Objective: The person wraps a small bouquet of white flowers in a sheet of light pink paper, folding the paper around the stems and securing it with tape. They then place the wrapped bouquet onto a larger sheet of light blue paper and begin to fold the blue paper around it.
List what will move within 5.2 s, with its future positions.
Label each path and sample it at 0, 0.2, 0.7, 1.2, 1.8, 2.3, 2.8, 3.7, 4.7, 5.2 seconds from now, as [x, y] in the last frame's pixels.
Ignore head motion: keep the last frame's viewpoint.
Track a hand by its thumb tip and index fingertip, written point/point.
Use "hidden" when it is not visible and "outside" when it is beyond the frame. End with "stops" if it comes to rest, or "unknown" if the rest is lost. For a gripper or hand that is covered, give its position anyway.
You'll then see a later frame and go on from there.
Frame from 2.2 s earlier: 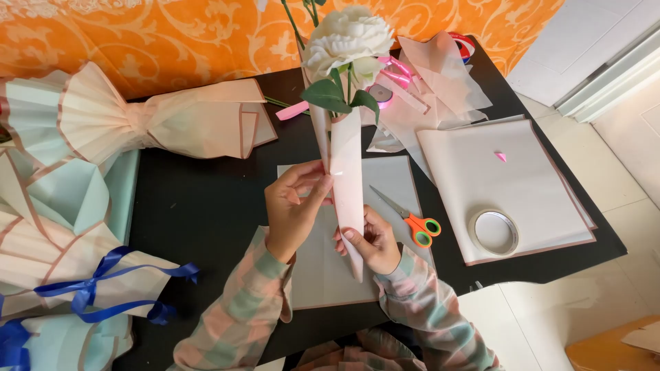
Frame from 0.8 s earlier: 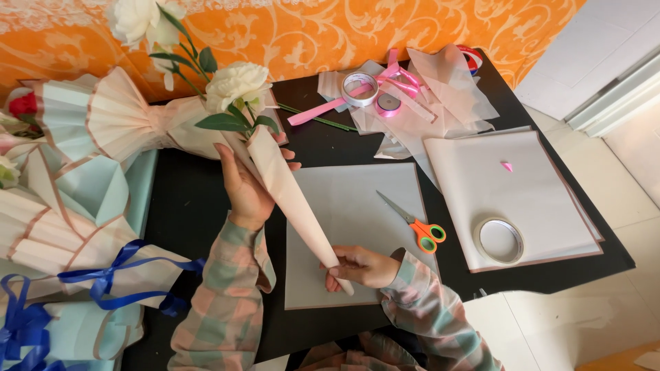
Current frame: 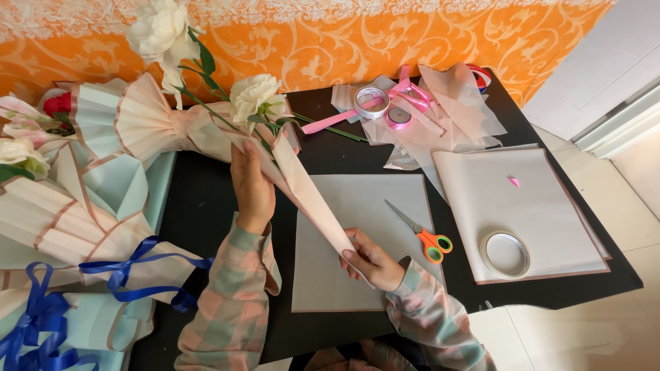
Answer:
white flower bouquet in a pink paper cone: [284, 160] [291, 160] [279, 166] [265, 165] [284, 170] [263, 189] [277, 174] [302, 167] [329, 161] [329, 160]
left hand: [250, 140]/[244, 112] [238, 139]/[260, 115] [271, 154]/[275, 138] [231, 156]/[264, 143] [190, 135]/[234, 108] [191, 125]/[217, 103] [190, 126]/[211, 107] [233, 137]/[276, 122] [322, 156]/[292, 133] [309, 158]/[305, 145]
right hand: [346, 253]/[335, 238] [351, 247]/[336, 237] [347, 253]/[335, 242] [343, 264]/[331, 258] [384, 260]/[383, 250] [377, 264]/[381, 256] [390, 259]/[383, 262] [390, 260]/[398, 253] [384, 271]/[383, 259] [385, 272]/[384, 264]

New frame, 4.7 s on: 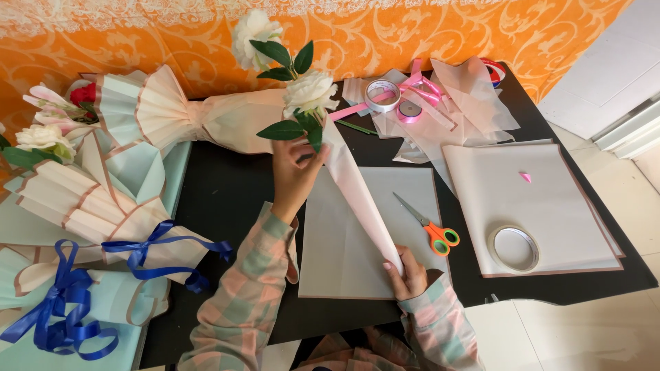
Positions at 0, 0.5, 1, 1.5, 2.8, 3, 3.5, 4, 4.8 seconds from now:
white flower bouquet in a pink paper cone: [336, 153] [336, 152] [331, 155] [329, 158] [307, 145] [327, 155] [389, 200] [420, 215] [376, 229]
left hand: [329, 147]/[301, 125] [316, 149]/[312, 136] [313, 148]/[316, 131] [327, 151]/[334, 130] [303, 140]/[279, 100] [335, 164]/[311, 119] [360, 227]/[353, 193] [350, 257]/[346, 214] [323, 233]/[302, 235]
right hand: [388, 263]/[388, 252] [389, 265]/[388, 256] [390, 266]/[387, 259] [385, 271]/[387, 250] [379, 254]/[394, 224] [376, 258]/[389, 231] [433, 320]/[434, 297] [448, 341]/[449, 324] [421, 336]/[427, 312]

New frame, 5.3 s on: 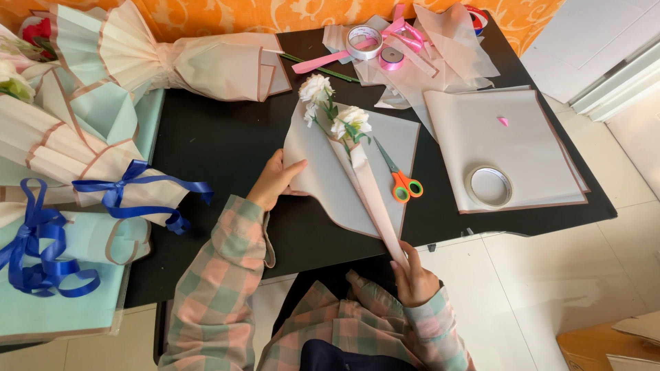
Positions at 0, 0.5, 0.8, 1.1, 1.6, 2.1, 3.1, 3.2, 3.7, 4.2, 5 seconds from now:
white flower bouquet in a pink paper cone: [357, 167] [332, 169] [333, 177] [330, 179] [325, 177] [316, 180] [284, 180] [281, 181] [279, 164] [283, 151] [304, 144]
translucent wrapping sheet with pink border: [353, 167] [355, 169] [357, 172] [356, 171] [354, 172] [348, 171] [343, 186] [341, 179] [346, 131] [346, 128] [344, 126]
orange and green scissors: [398, 177] [398, 177] [398, 177] [398, 177] [398, 177] [388, 174] [425, 164] stops
left hand: [305, 161]/[301, 157] [286, 147]/[314, 150] [323, 171]/[301, 151] [323, 167]/[307, 149] [324, 173]/[312, 155] [319, 172]/[302, 152] [294, 181]/[277, 121] [295, 180]/[274, 115] [293, 168]/[272, 106] [293, 152]/[268, 98] [315, 129]/[277, 91]
right hand: [397, 264]/[402, 244] [371, 266]/[375, 244] [373, 283]/[377, 259] [372, 288]/[372, 264] [352, 289]/[361, 256] [388, 197]/[387, 179] [370, 165]/[344, 157] [361, 176]/[349, 154] [420, 85]/[482, 40] [409, 95]/[455, 54] [393, 83]/[391, 81]

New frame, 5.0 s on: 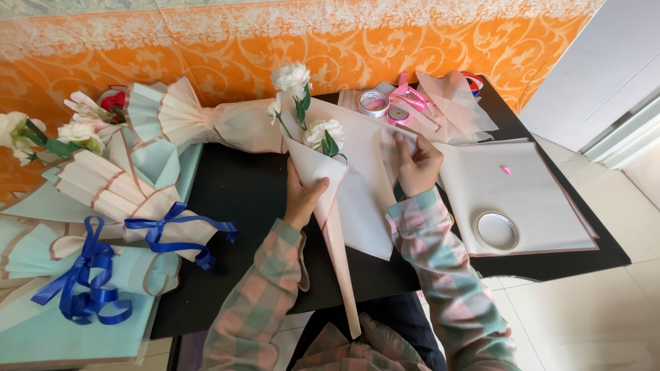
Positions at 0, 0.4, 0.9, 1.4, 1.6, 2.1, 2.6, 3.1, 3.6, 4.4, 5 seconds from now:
white flower bouquet in a pink paper cone: [324, 191] [330, 195] [333, 199] [333, 199] [333, 199] [333, 199] [348, 204] [348, 203] [348, 197] stops
translucent wrapping sheet with pink border: [359, 175] [359, 183] [358, 189] [351, 189] [347, 189] [349, 191] [351, 190] [357, 188] stops
left hand: [333, 178]/[301, 146] [325, 180]/[314, 167] [309, 165]/[287, 167] [296, 179]/[292, 167] [280, 179]/[274, 164] [288, 191]/[281, 179] [286, 190]/[277, 180] [297, 185]/[290, 175] [342, 195]/[337, 194] [304, 200]/[289, 179] [328, 196]/[318, 183]
right hand: [402, 139]/[400, 137] [401, 142]/[397, 147] [397, 149]/[395, 157] [390, 163]/[403, 146] [394, 158]/[404, 144] [335, 221]/[359, 219] [352, 233]/[370, 240] [351, 236]/[370, 239] [340, 233]/[363, 232] [339, 226]/[360, 226] [337, 228]/[360, 227]

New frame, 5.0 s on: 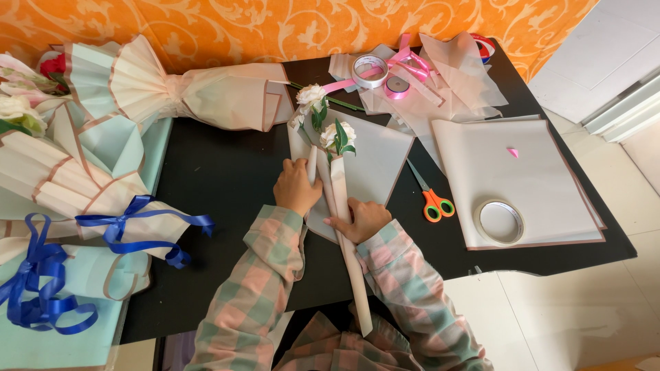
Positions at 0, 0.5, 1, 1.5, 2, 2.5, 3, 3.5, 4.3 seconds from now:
left hand: [317, 183]/[305, 167] [300, 180]/[291, 166] [287, 191]/[289, 177] [285, 182]/[284, 178] [285, 179]/[271, 160] [315, 171]/[304, 165] [305, 172]/[286, 151] [314, 169]/[299, 152] [322, 174]/[300, 162]
right hand: [327, 219]/[352, 217] [327, 218]/[352, 217] [328, 219]/[353, 218] [328, 219]/[352, 218] [326, 219]/[351, 219] [325, 217]/[350, 217] [324, 218]/[350, 212] [316, 220]/[339, 189] [340, 204]/[334, 191]

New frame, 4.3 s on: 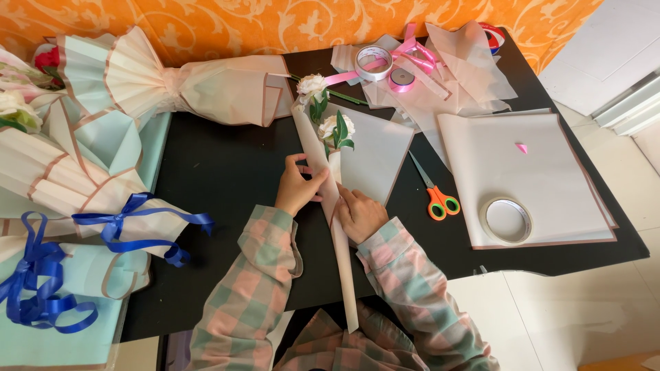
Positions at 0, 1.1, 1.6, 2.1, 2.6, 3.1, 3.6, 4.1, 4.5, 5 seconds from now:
white flower bouquet in a pink paper cone: [331, 183] [326, 182] [321, 185] [316, 195] stops
translucent wrapping sheet with pink border: [354, 165] [351, 161] [348, 164] [346, 183] [345, 188] [346, 186] [345, 179] [345, 182] stops
left hand: [325, 170]/[302, 158] [332, 178]/[324, 169] [328, 183]/[323, 173] [322, 193]/[314, 184] [321, 192]/[314, 183] [322, 192]/[314, 180] [316, 189]/[312, 179] [318, 190]/[312, 181] [318, 193]/[308, 181] [318, 194]/[307, 182]
right hand: [343, 201]/[337, 188] [330, 198]/[336, 177] [336, 192]/[339, 177] [382, 175]/[396, 161] [354, 176]/[360, 167] [371, 178]/[379, 161] [419, 138]/[386, 145] [399, 155]/[388, 143] [396, 158]/[395, 155] [384, 163]/[385, 159]

